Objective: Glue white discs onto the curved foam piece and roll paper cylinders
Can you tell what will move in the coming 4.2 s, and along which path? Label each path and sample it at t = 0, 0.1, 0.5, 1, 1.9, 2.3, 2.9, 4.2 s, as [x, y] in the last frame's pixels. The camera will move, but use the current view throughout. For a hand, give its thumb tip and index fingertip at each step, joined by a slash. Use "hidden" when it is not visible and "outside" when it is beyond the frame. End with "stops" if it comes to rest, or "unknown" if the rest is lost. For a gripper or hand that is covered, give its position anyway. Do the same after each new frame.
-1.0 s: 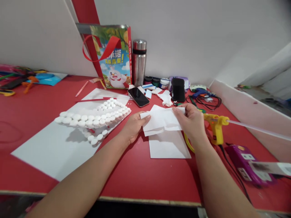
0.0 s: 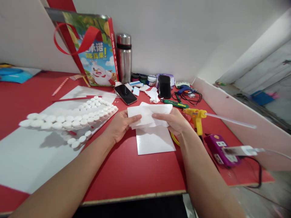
white paper sheet: [149, 115] [150, 115] [146, 115] [149, 114] [149, 117] [146, 123] [148, 119] [147, 113]
yellow and red scissors: [174, 138] [174, 138] [174, 138] [174, 138] [174, 138] [174, 138] hidden [172, 126]
left hand: [144, 116]/[143, 111] [145, 118]/[143, 112] [142, 118]/[142, 111] [141, 118]/[143, 111] [146, 125]/[140, 116] [150, 125]/[147, 130] [146, 132]/[147, 127] [145, 120]/[143, 123]
right hand: [152, 116]/[152, 109] [153, 115]/[152, 109] [153, 115]/[152, 111] [160, 115]/[160, 110] [159, 113]/[160, 106] [154, 116]/[154, 106] [152, 110]/[155, 109] [179, 131]/[179, 128]

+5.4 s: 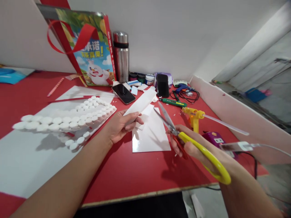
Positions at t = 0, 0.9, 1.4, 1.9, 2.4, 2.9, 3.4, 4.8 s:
white paper sheet: [140, 104] [149, 110] [147, 112] [142, 114] [141, 113] [132, 103] [137, 107] [144, 109]
yellow and red scissors: [182, 136] [164, 136] [165, 135] [170, 132] [169, 132] [166, 137] stops
left hand: [142, 113]/[140, 116] [148, 119]/[147, 122] [146, 117]/[146, 121] unknown
right hand: [180, 143]/[172, 138] [153, 144]/[156, 136] [152, 133]/[157, 137] [157, 128]/[164, 134] [160, 127]/[167, 129] [155, 113]/[157, 113] [150, 100]/[146, 101] [157, 109]/[156, 101]

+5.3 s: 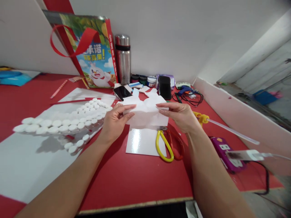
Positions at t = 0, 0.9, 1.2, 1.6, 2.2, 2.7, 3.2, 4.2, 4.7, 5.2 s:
white paper sheet: [146, 113] [146, 121] [144, 124] [141, 121] [142, 119] [146, 122] [143, 121] [146, 118] [146, 114] [146, 115]
left hand: [134, 113]/[135, 105] [132, 109]/[129, 115] [131, 108]/[125, 116] [139, 116]/[133, 112] [136, 116]/[135, 112] [139, 119]/[139, 114] [139, 117]/[138, 112] [140, 118]/[139, 113] [140, 117]/[138, 111] [141, 120]/[140, 114]
right hand: [159, 111]/[158, 105] [158, 106]/[160, 112] [157, 106]/[157, 110] [156, 113]/[154, 106] [163, 115]/[156, 100] [162, 108]/[160, 107] [151, 120]/[153, 113] [152, 120]/[153, 113] [155, 116]/[153, 110] [156, 118]/[154, 111]

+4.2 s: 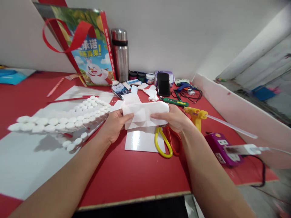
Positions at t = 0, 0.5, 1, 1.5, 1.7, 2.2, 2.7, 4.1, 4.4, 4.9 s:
white paper sheet: [145, 114] [144, 111] [145, 112] [148, 114] [150, 117] [148, 126] [145, 119] [145, 116] [144, 111] [141, 110]
yellow and red scissors: [166, 140] [166, 140] [166, 140] [166, 140] [166, 140] [166, 140] [166, 140] [166, 140] [166, 140] [164, 132]
left hand: [139, 114]/[137, 110] [139, 113]/[137, 108] [140, 117]/[138, 111] [138, 117]/[140, 112] [136, 121]/[139, 120] [148, 130]/[143, 123] [148, 125]/[145, 123] [147, 124]/[144, 124] [146, 122]/[142, 124] [141, 126]/[143, 119]
right hand: [150, 116]/[151, 110] [153, 113]/[152, 107] [155, 114]/[153, 107] [162, 112]/[161, 110] [166, 110]/[166, 110] [159, 113]/[160, 116] [165, 92]/[156, 107] [152, 103]/[156, 110] [158, 107]/[161, 113] [168, 139]/[169, 132]

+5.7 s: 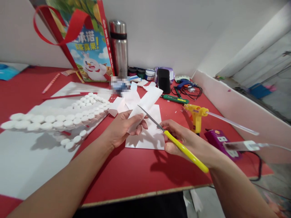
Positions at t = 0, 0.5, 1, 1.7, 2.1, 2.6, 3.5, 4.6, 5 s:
white paper sheet: [145, 106] [148, 108] [148, 110] [138, 112] stops
yellow and red scissors: [169, 135] [166, 133] [168, 134] [179, 128] [169, 129] [167, 129] [169, 129] [165, 128] [166, 129]
left hand: [147, 114]/[145, 119] [149, 117]/[146, 123] [150, 118]/[147, 124] [144, 115]/[141, 103] [155, 128]/[154, 136] [157, 126]/[157, 125] [155, 124]/[155, 124] [157, 130]/[157, 131] [157, 130]/[153, 132]
right hand: [159, 146]/[161, 133] [157, 144]/[160, 134] [157, 145]/[161, 135] [171, 122]/[168, 131] [164, 122]/[164, 134] [161, 119]/[157, 121] [167, 117]/[162, 123] [163, 112]/[159, 123] [163, 112]/[159, 123]

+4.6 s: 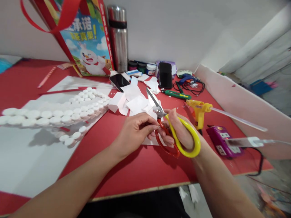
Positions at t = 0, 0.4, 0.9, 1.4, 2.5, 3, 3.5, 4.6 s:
white paper sheet: [139, 107] [139, 107] [139, 107] [139, 107] [139, 107] [139, 107] [149, 88] [156, 118]
yellow and red scissors: [169, 124] [170, 125] [167, 117] [171, 118] stops
left hand: [160, 126]/[159, 127] [159, 126]/[155, 128] [154, 119]/[156, 117] [152, 110]/[147, 119] [132, 98]/[134, 97] [124, 93]/[127, 90] [123, 92]/[122, 86] [141, 105]/[142, 107]
right hand: [167, 107]/[162, 119] [166, 107]/[161, 119] [167, 115]/[172, 112] [153, 123]/[154, 111] [209, 197]/[225, 213] [142, 135]/[142, 125] [156, 88]/[159, 87] [150, 109]/[156, 107]

